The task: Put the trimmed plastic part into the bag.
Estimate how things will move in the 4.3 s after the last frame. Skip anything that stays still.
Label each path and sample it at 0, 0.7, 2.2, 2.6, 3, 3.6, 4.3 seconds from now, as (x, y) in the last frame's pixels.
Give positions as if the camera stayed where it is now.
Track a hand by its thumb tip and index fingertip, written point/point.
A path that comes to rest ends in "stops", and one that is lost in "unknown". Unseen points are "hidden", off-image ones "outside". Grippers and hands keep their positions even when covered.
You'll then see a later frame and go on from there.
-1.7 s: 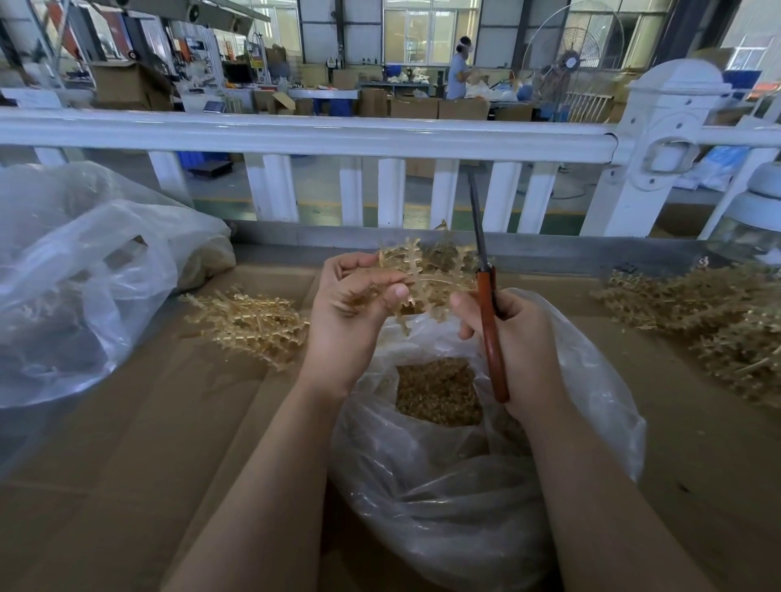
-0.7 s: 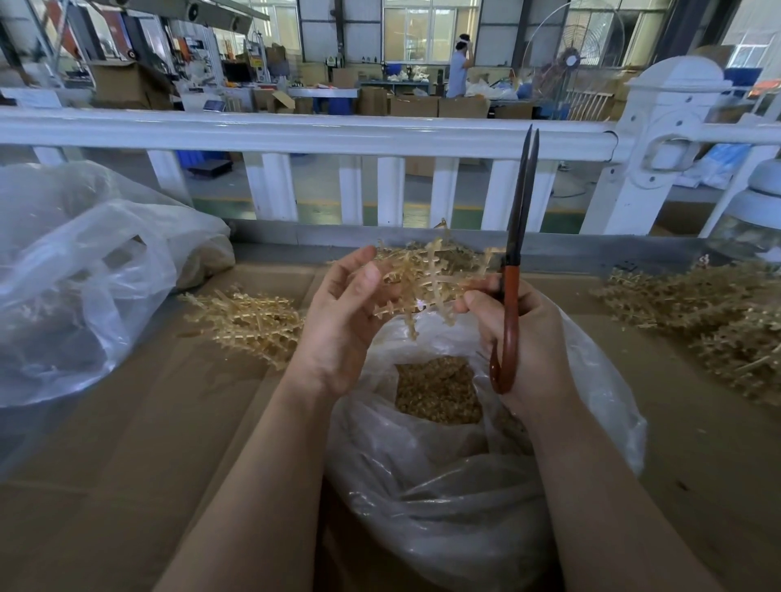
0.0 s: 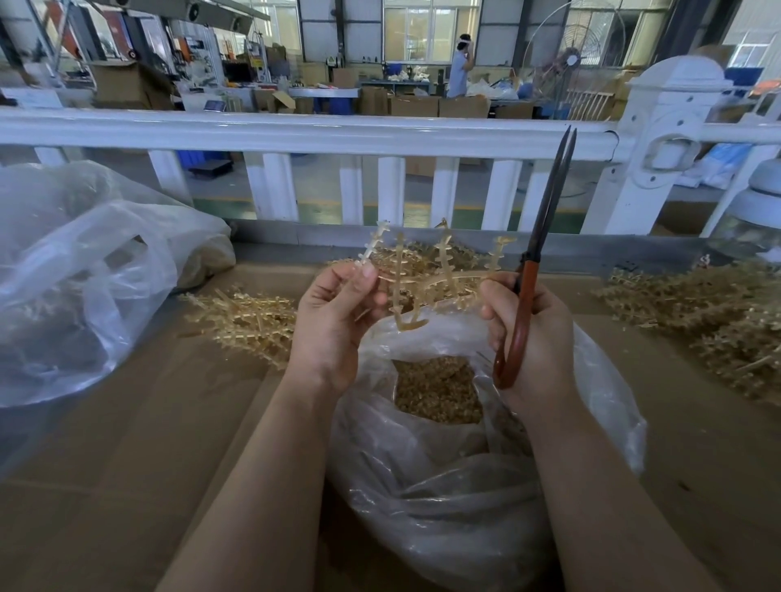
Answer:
red-handled scissors: (530, 261) (507, 266) (492, 272) (471, 278) (500, 269) (490, 274) (491, 272)
gold plastic sprig: (430, 278) (425, 287) (442, 291) (430, 290) (451, 292) (439, 289) (437, 294)
left hand: (375, 274)/(368, 278) (380, 268)/(385, 277) (433, 305)/(399, 268) (438, 315)/(435, 281) (438, 305)/(427, 290) (413, 290)/(408, 297) (427, 302)/(409, 291)
right hand: (480, 286)/(484, 284) (462, 294)/(466, 290) (450, 294)/(447, 296) (433, 303)/(440, 301) (459, 287)/(458, 300) (444, 298)/(448, 304) (453, 292)/(449, 299)

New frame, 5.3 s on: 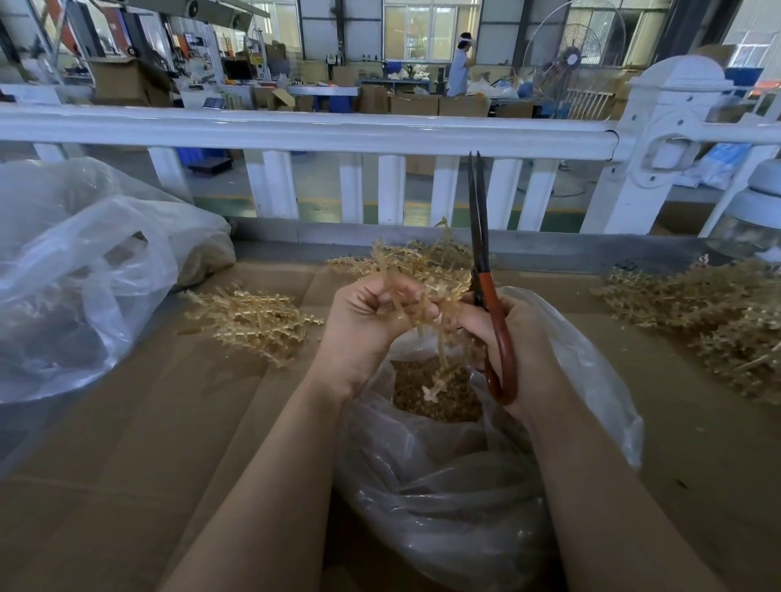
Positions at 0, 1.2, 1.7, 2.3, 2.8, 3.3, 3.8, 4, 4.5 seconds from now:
red-handled scissors: (482, 276) (515, 265) (534, 262) (564, 262) (584, 262) (557, 260) (529, 265) (525, 267) (523, 269)
gold plastic sprig: (439, 315) (444, 292) (444, 293) (484, 271) (500, 261) (457, 279) (434, 289) (430, 289) (424, 289)
gold plastic sprig: hidden (413, 307) (392, 312) (390, 280) (385, 258) (347, 249) (349, 256) (388, 268) (410, 279)
left hand: (437, 314)/(428, 302) (426, 303)/(432, 324) (383, 300)/(394, 316) (377, 278)/(392, 281) (380, 287)/(394, 264) (350, 271)/(362, 246) (347, 270)/(367, 254) (358, 252)/(404, 267) (396, 265)/(435, 275)
right hand: (441, 309)/(447, 307) (464, 292)/(476, 299) (473, 288)/(493, 302) (508, 285)/(515, 304) (522, 278)/(527, 293) (496, 284)/(506, 287) (474, 295)/(483, 286) stops

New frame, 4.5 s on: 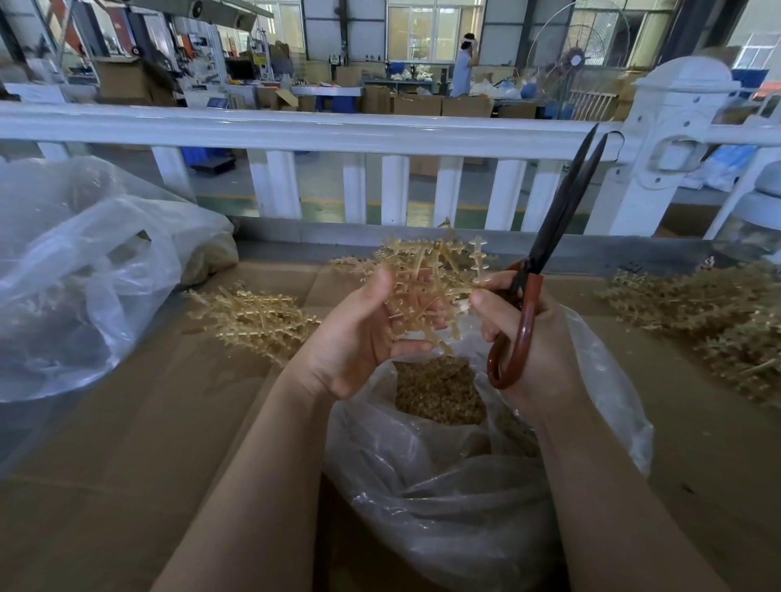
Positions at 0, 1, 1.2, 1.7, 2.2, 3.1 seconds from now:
red-handled scissors: (528, 271) (532, 269) (530, 269) (503, 272) (477, 284) (466, 289)
gold plastic sprig: (430, 290) (296, 302) (302, 294) (302, 306) (302, 319) (302, 319)
gold plastic sprig: (415, 281) (290, 298) (296, 294) hidden hidden hidden
gold plastic sprig: hidden hidden hidden (430, 285) (446, 280) (428, 264)
left hand: (401, 266)/(439, 277) (273, 309)/(272, 254) (300, 319)/(290, 263) (345, 282)/(323, 245) (427, 303)/(449, 267) (423, 255)/(408, 255)
right hand: (475, 298)/(483, 287) (479, 294)/(477, 286) (476, 293)/(476, 288) (464, 293)/(464, 303) (441, 306)/(454, 312) (435, 307)/(456, 317)

